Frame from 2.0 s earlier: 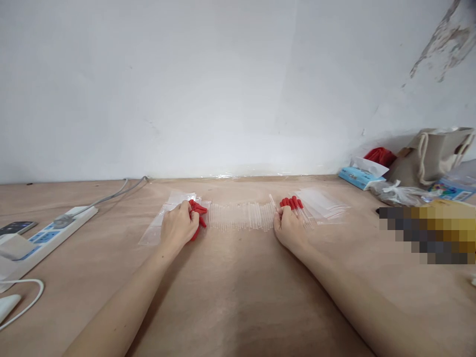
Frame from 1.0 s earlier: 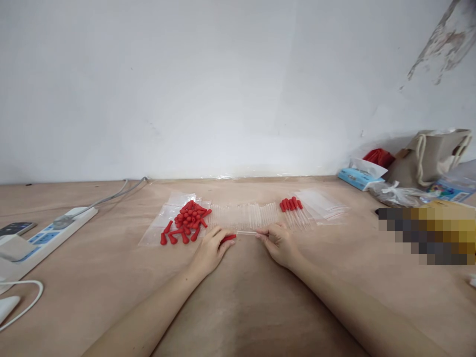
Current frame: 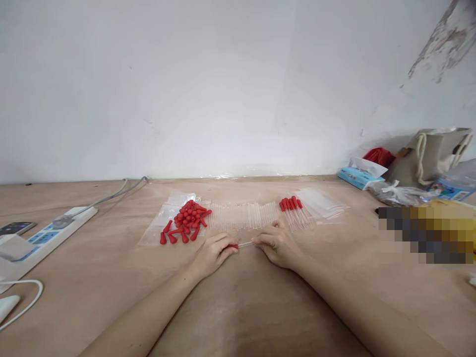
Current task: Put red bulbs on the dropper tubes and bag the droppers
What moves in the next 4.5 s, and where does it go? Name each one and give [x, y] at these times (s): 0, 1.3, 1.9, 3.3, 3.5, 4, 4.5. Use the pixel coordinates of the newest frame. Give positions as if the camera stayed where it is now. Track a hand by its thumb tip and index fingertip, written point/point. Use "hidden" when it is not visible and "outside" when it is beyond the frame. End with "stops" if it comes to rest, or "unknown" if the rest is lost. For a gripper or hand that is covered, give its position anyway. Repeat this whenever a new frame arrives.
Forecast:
red rubber bulb: [233, 246] [247, 218] [289, 201] hidden hidden hidden hidden
clear dropper tube: [248, 243] [262, 223] [293, 212] hidden hidden hidden hidden
red rubber bulb: hidden hidden hidden hidden [202, 207] [219, 237] [227, 238]
clear dropper tube: hidden hidden hidden [259, 223] [259, 224] [249, 236] [243, 239]
left hand: [236, 247]/[239, 249] [232, 241]/[232, 230] [220, 236]/[229, 235] [210, 208]/[210, 209] [210, 207]/[211, 204] [226, 240]/[223, 235] [231, 241]/[236, 239]
right hand: [259, 241]/[255, 246] [267, 224]/[268, 229] [291, 209]/[295, 209] [264, 228]/[266, 231] [263, 228]/[262, 228] [256, 240]/[251, 238] [250, 245]/[246, 243]

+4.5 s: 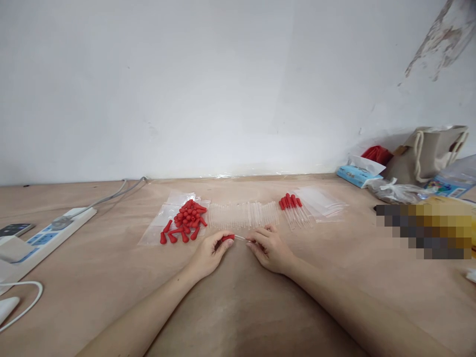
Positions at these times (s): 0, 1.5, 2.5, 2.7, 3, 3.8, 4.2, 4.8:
red rubber bulb: [228, 237] [271, 196] [283, 203] [281, 204] stops
clear dropper tube: [243, 238] [281, 207] [287, 212] hidden hidden hidden hidden hidden
red rubber bulb: [167, 226] [167, 226] [167, 226] [167, 226] [167, 226] [165, 223] [217, 226] [231, 240]
clear dropper tube: hidden hidden hidden hidden hidden [267, 220] [261, 227] [246, 239]
left hand: [232, 240]/[236, 238] [229, 244]/[229, 227] [231, 246]/[234, 236] [231, 246]/[234, 238] [229, 241]/[230, 235] [172, 220]/[168, 228] [218, 227]/[218, 220] [236, 242]/[238, 240]
right hand: [250, 244]/[246, 242] [282, 209]/[280, 212] [284, 210]/[285, 211] [280, 211]/[283, 216] [278, 211]/[282, 216] [270, 228]/[266, 222] [267, 233]/[264, 233] [255, 244]/[253, 244]

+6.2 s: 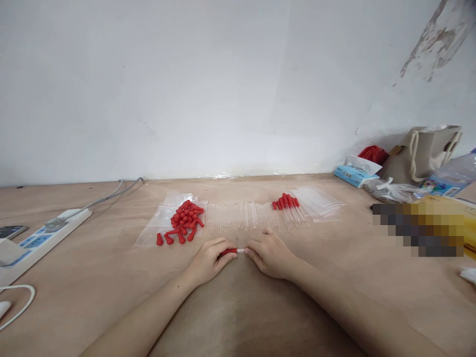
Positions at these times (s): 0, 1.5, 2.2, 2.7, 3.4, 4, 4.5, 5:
red rubber bulb: [230, 251] [275, 203] hidden hidden hidden hidden hidden hidden
red rubber bulb: hidden hidden hidden [226, 234] [228, 244] [231, 252] [231, 245] [282, 197]
clear dropper tube: hidden hidden [263, 215] [247, 231] [243, 243] [245, 250] [243, 245] [288, 208]
left hand: [235, 253]/[239, 253] [204, 224]/[199, 224] [194, 223]/[189, 226] [225, 238]/[231, 234] [231, 246]/[235, 248] [235, 254]/[238, 255] [230, 249]/[235, 239] [226, 243]/[228, 238]
right hand: [248, 251]/[252, 255] [274, 214]/[275, 218] [267, 224]/[264, 220] [259, 235]/[256, 236] [253, 243]/[251, 247] [252, 248]/[255, 255] [253, 246]/[254, 248] [287, 208]/[290, 215]

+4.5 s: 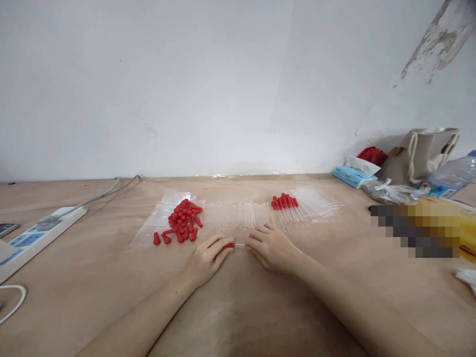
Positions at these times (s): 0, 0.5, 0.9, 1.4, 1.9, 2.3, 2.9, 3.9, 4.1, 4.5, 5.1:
red rubber bulb: [229, 245] [281, 197] [283, 200] hidden hidden hidden hidden hidden hidden hidden hidden
clear dropper tube: [242, 245] [287, 208] [287, 208] hidden hidden hidden hidden hidden hidden hidden hidden
red rubber bulb: hidden hidden hidden hidden hidden [216, 235] [222, 240] [226, 254] [227, 255] [230, 248] [270, 202]
clear dropper tube: hidden hidden hidden hidden [264, 211] [260, 201] [238, 240] [241, 251] [241, 252] [244, 248] [276, 211]
left hand: [228, 250]/[234, 240] [224, 243]/[227, 238] [223, 241]/[223, 238] [202, 226]/[195, 225] [202, 232]/[190, 238] [218, 236]/[216, 236] [224, 242]/[228, 240] [231, 255]/[233, 256] [231, 256]/[234, 259] [228, 251]/[233, 240] [224, 246]/[227, 239]
right hand: [252, 247]/[252, 248] [286, 208]/[289, 216] [282, 210]/[288, 216] [271, 215]/[272, 218] [267, 214]/[270, 217] [264, 209]/[264, 212] [251, 247]/[243, 243] [250, 248]/[244, 251] [249, 249]/[245, 254] [252, 249]/[252, 251] [274, 210]/[278, 218]

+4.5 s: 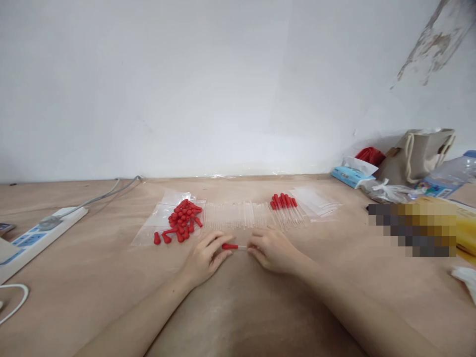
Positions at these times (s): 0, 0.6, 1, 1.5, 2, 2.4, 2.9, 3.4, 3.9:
red rubber bulb: [230, 247] [269, 202] stops
clear dropper tube: [244, 247] [275, 211] hidden hidden hidden hidden hidden hidden hidden
red rubber bulb: [198, 222] [198, 222] [198, 222] [201, 224] [203, 225] [206, 226] [226, 243] [230, 253] [233, 254]
clear dropper tube: hidden hidden hidden [265, 216] [260, 224] [258, 225] [241, 241] [245, 250] [242, 253]
left hand: [227, 250]/[233, 239] [224, 245]/[227, 238] [224, 245]/[227, 241] [205, 229]/[204, 225] [199, 225]/[202, 224] [207, 229]/[209, 227] [229, 245]/[234, 244] [234, 254]/[237, 254] [235, 255]/[239, 255]
right hand: [252, 248]/[251, 250] [273, 210]/[277, 217] [270, 214]/[273, 218] [269, 215]/[268, 215] [266, 228]/[262, 227] [266, 230]/[262, 228] [255, 245]/[245, 242] [252, 249]/[247, 250] [249, 250]/[249, 255]

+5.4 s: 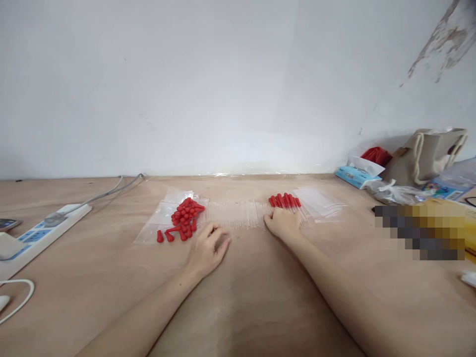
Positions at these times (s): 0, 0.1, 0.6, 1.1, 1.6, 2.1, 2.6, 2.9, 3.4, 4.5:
red rubber bulb: [160, 236] [160, 236] [160, 235] [168, 222] [228, 244] [231, 249] [231, 251] [233, 253] [239, 228] [269, 203]
clear dropper tube: hidden hidden [264, 207] [256, 222] [244, 242] [245, 246] [245, 250] [243, 252] [251, 236] hidden
left hand: [226, 236]/[226, 233] [209, 225]/[206, 226] [170, 245]/[166, 236] [185, 228]/[178, 228] [235, 246]/[235, 244] [235, 250]/[238, 251] [236, 252]/[237, 255] [237, 254]/[239, 256] [229, 243]/[232, 227] [209, 222]/[205, 224]
right hand: [269, 215]/[272, 222] [270, 215]/[273, 222] [267, 215]/[270, 220] [263, 227]/[263, 227] [257, 245]/[251, 243] [257, 246]/[249, 245] [255, 248]/[252, 251] [252, 249]/[255, 256] [257, 237]/[259, 242] [269, 215]/[272, 220]

